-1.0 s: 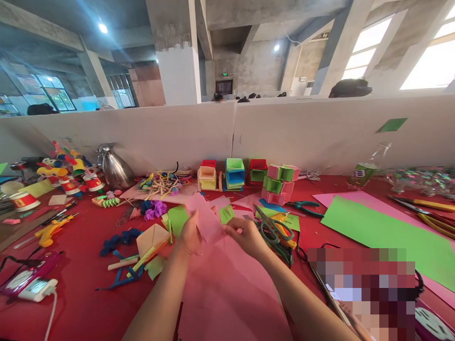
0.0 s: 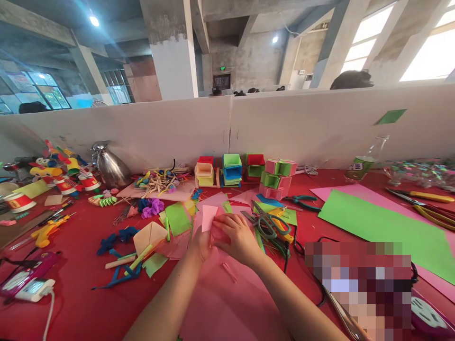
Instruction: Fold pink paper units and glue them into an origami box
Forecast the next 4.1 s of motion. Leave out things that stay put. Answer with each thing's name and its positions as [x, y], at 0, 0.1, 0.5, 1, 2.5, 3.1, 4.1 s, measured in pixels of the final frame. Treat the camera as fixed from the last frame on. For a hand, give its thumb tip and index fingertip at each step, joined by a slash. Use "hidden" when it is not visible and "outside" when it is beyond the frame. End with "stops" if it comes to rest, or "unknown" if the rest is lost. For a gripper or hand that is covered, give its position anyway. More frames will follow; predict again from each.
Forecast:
pink paper rectangle: [208, 219] [214, 225] [218, 219] [223, 222] hidden hidden hidden
green paper rectangle: [227, 207] [227, 207] [227, 207] [227, 207] [214, 221] [201, 213] hidden
right hand: [214, 237]/[211, 224] [215, 235]/[213, 228] [219, 241]/[215, 239] [218, 233]/[217, 238] [216, 246]/[211, 240] [216, 205]/[216, 199] [211, 228]/[211, 211]

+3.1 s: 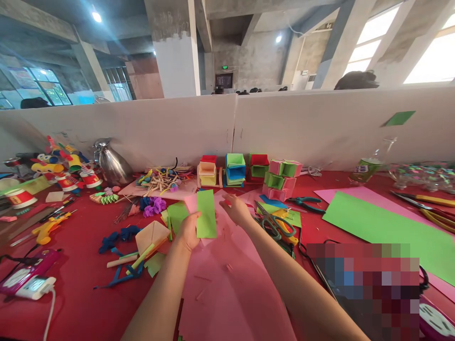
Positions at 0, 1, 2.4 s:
right hand: [219, 206]/[219, 200] [215, 229]/[214, 211] [191, 214]/[192, 209]

